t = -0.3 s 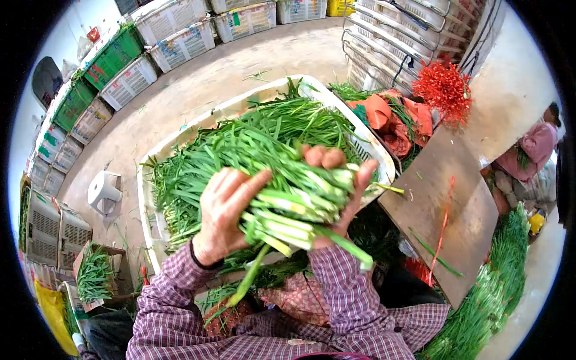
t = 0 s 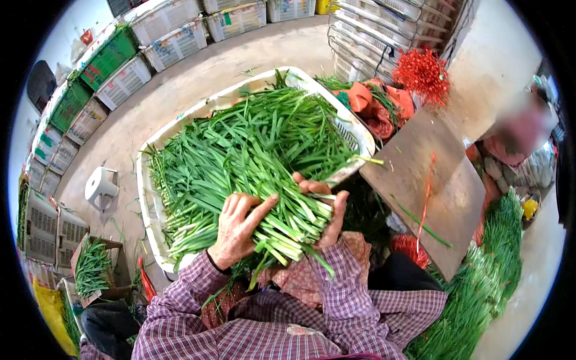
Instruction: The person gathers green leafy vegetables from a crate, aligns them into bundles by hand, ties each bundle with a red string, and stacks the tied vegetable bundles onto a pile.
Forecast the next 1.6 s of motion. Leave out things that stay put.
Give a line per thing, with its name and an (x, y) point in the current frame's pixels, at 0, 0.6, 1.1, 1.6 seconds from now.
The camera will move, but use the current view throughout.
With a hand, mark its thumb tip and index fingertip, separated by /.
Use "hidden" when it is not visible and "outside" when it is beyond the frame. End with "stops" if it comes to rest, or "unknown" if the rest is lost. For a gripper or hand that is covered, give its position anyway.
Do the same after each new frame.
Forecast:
bunch of green leafy stalks: (265, 191) (272, 208) (269, 209) (269, 216)
left hand: (272, 231)/(275, 194) (257, 258)/(264, 214) (262, 265)/(289, 260) (286, 240)/(290, 235)
right hand: (346, 192)/(310, 182) (328, 193)/(334, 177) (310, 217)/(315, 193) (294, 244)/(310, 210)

